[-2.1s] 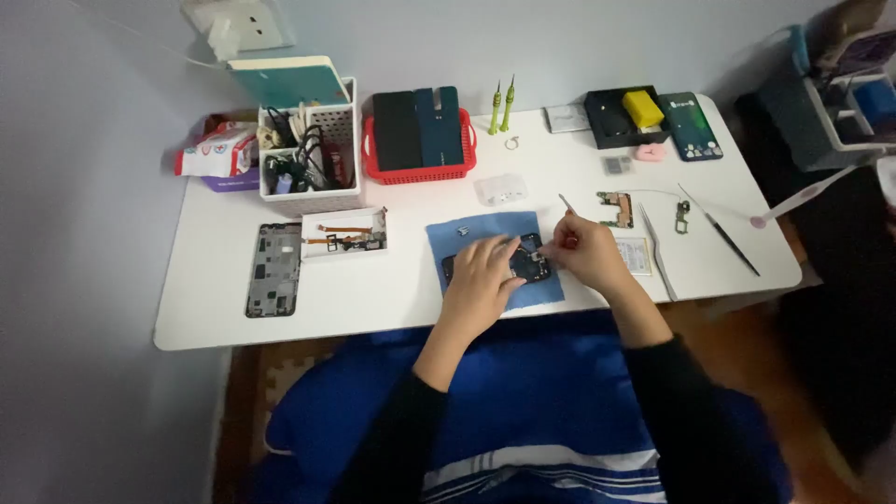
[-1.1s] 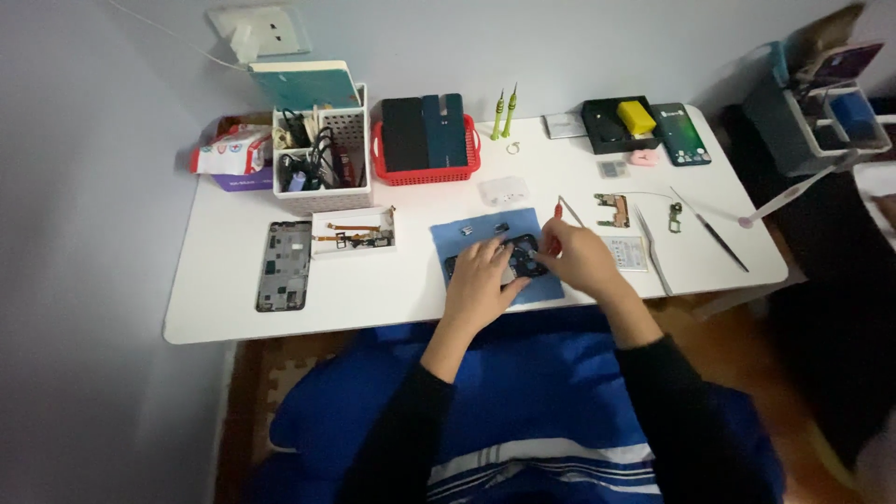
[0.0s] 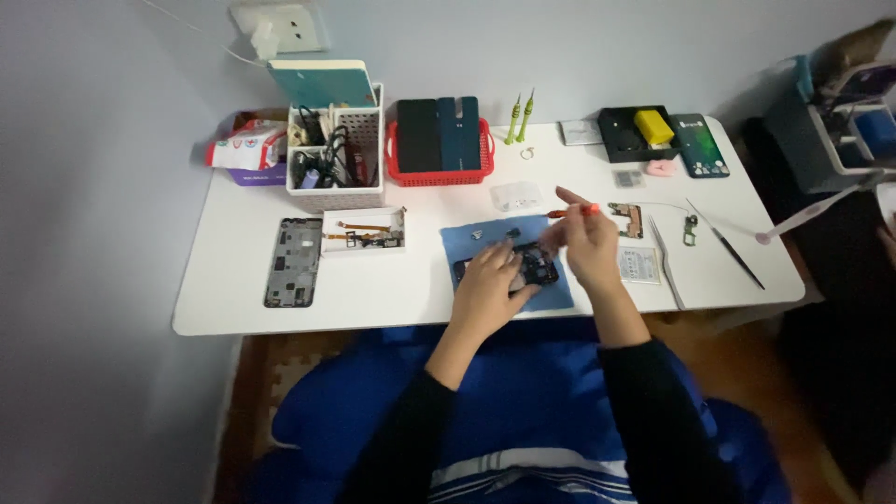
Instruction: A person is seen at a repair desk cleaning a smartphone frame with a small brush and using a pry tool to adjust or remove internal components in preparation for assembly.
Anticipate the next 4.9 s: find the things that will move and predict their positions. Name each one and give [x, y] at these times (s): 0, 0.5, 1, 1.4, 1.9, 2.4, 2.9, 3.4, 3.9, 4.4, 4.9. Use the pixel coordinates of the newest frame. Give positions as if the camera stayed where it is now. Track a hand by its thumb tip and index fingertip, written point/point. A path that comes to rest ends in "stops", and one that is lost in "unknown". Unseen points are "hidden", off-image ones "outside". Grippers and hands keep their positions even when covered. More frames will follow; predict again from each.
red precision screwdriver: [570, 213] [580, 241] [576, 242] [571, 243] [561, 244] [555, 241] hidden hidden hidden [555, 245] [556, 245]
right hand: [572, 207]/[553, 192] [582, 227]/[568, 245] [575, 228]/[564, 244] [566, 229]/[562, 242] [554, 241]/[548, 216] [552, 240]/[536, 210] [552, 238]/[545, 221] [555, 239]/[558, 222] [555, 238]/[557, 220] [555, 238]/[563, 225] [556, 238]/[563, 233]

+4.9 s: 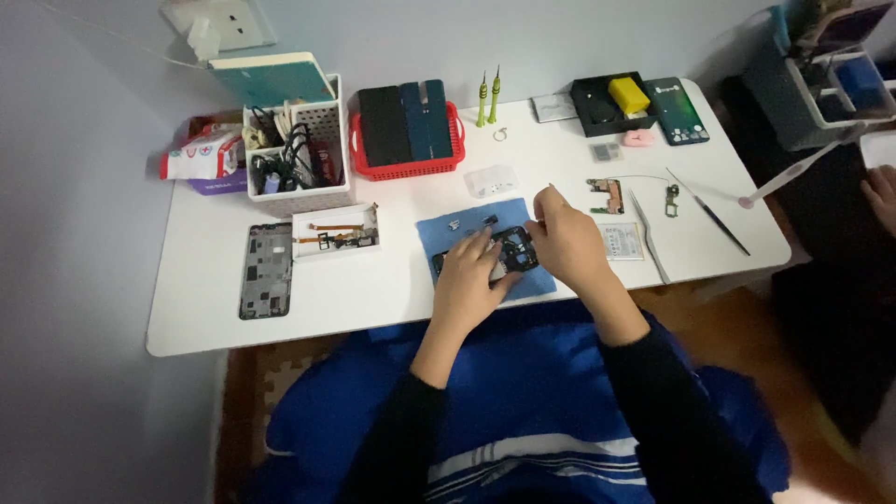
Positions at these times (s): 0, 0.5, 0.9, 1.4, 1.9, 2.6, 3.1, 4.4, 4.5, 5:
red precision screwdriver: [533, 230] [535, 229] [541, 224] [542, 225] [537, 226] hidden hidden [539, 231] [542, 231] [567, 232]
right hand: [533, 223]/[540, 217] [535, 218]/[543, 211] [526, 222]/[542, 211] [529, 226]/[541, 214] [522, 228]/[536, 210] [534, 228]/[535, 219] [530, 228]/[532, 219] [533, 230]/[536, 215] [530, 229]/[542, 212] [558, 224]/[583, 221]

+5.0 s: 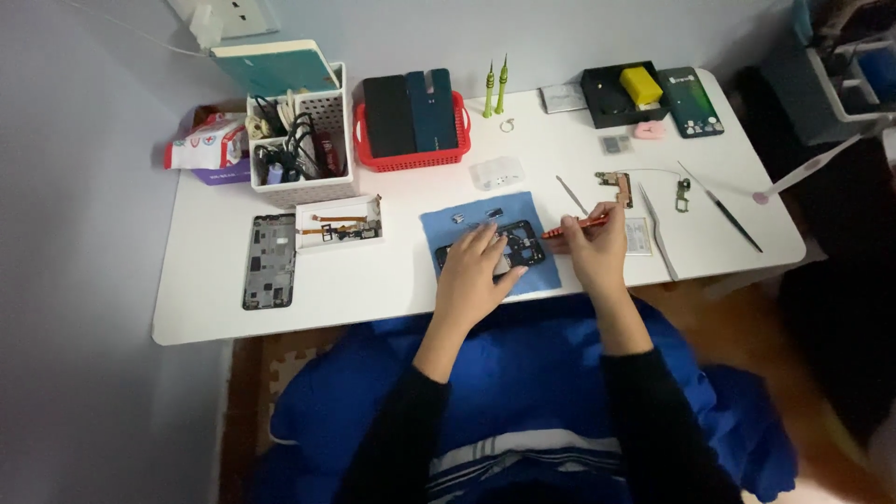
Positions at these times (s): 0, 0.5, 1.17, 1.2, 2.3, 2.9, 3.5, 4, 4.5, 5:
black smartphone frame: [491, 251] [490, 251] [490, 251] [490, 252] [489, 251] [490, 252] [490, 248] [490, 248] [499, 248] [534, 266]
red precision screwdriver: [573, 227] [573, 230] [572, 228] [573, 229] [568, 228] [617, 237] [619, 250] [625, 295] [665, 316] [665, 316]
left hand: [524, 268]/[505, 238] [523, 269]/[504, 238] [523, 269]/[504, 239] [523, 269]/[504, 239] [523, 271]/[503, 239] [524, 271]/[509, 232] [525, 271]/[510, 234] [522, 270]/[512, 233] [532, 271]/[511, 228] [579, 280]/[551, 241]
right hand: [563, 219]/[589, 215] [557, 219]/[584, 217] [554, 219]/[581, 218] [552, 219]/[579, 219] [554, 221]/[581, 218] [579, 216]/[601, 214] [565, 220]/[573, 212] [579, 253]/[575, 240] [553, 284]/[527, 262] [565, 275]/[529, 255]

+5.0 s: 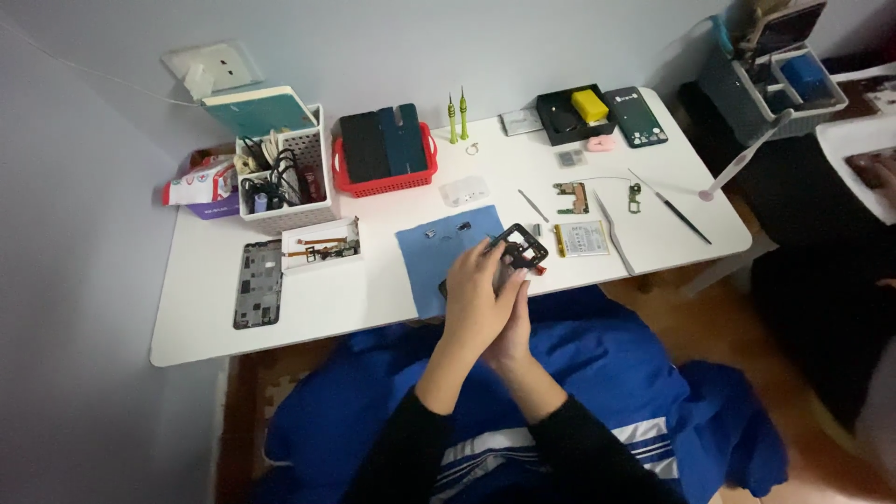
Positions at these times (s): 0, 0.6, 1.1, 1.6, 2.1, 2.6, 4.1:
black smartphone frame: [494, 266] [509, 265] [514, 248] [478, 290] [467, 280] stops
left hand: [528, 272]/[503, 240] [454, 227]/[468, 232] [442, 235]/[469, 225] [394, 251]/[378, 238] [412, 213]/[386, 219] [466, 238]/[433, 190] [459, 208]/[463, 206]
right hand: [523, 271]/[490, 256] [536, 246]/[500, 250] [514, 238]/[505, 238] [475, 287]/[465, 262] [474, 237]/[470, 219] [466, 230]/[466, 236] [471, 193]/[471, 189]

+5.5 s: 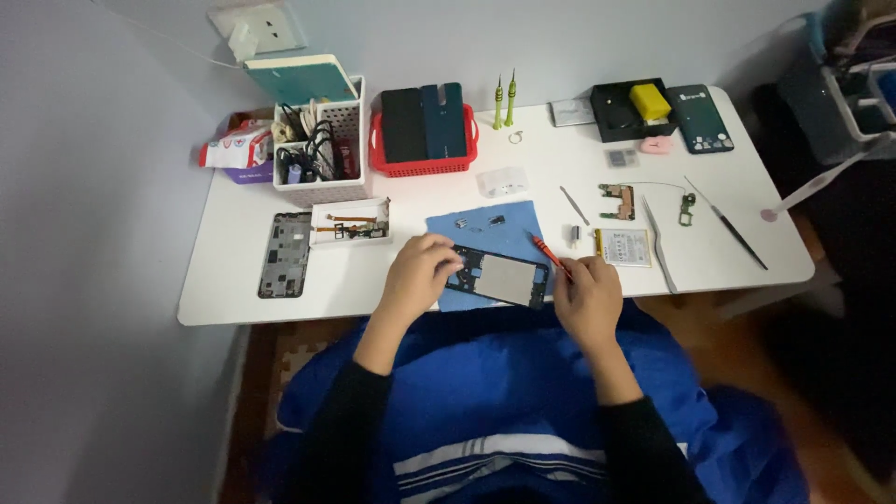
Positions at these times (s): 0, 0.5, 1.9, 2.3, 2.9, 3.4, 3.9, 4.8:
red precision screwdriver: [552, 256] [549, 257] [565, 258] [569, 256] [640, 207] [608, 183] [595, 185] [595, 185]
pale pink toothbrush: [819, 183] [819, 183] [819, 183] [819, 183] [819, 183] [819, 183] [827, 179] [879, 206]
left hand: [459, 264]/[458, 262] [479, 213]/[479, 213] [499, 286]/[470, 238] [496, 288]/[464, 240] [497, 287]/[465, 242] [496, 287]/[465, 240] [497, 286]/[465, 242] [496, 287]/[470, 246]
right hand: [563, 268]/[562, 262] [565, 267]/[562, 263] [566, 268]/[569, 262] [582, 271]/[580, 273] [630, 215]/[637, 205] [590, 199]/[600, 191] [804, 196]/[867, 197] [855, 192]/[842, 193]

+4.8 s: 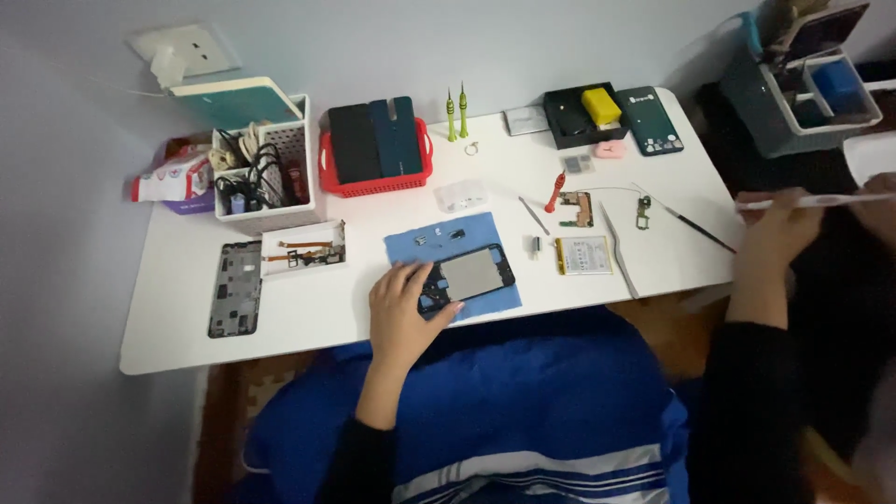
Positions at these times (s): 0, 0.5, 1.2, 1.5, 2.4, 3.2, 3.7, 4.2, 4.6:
pale pink toothbrush: [819, 202] [508, 290] [470, 303] [512, 294] [529, 320] [511, 322] [488, 313] [461, 307] [435, 318]
left hand: [460, 305]/[430, 263] [451, 298]/[423, 264] [453, 302]/[419, 263] [450, 304]/[418, 266] [447, 307]/[415, 265] [445, 308]/[409, 261] [433, 347]/[417, 316] stops
right hand: [797, 189]/[785, 190] [535, 319]/[528, 305] [488, 324]/[488, 314] [528, 309]/[522, 280] [540, 332]/[533, 308] [525, 347]/[519, 315] [501, 343]/[498, 307] [474, 337]/[467, 304] [449, 336]/[452, 312]

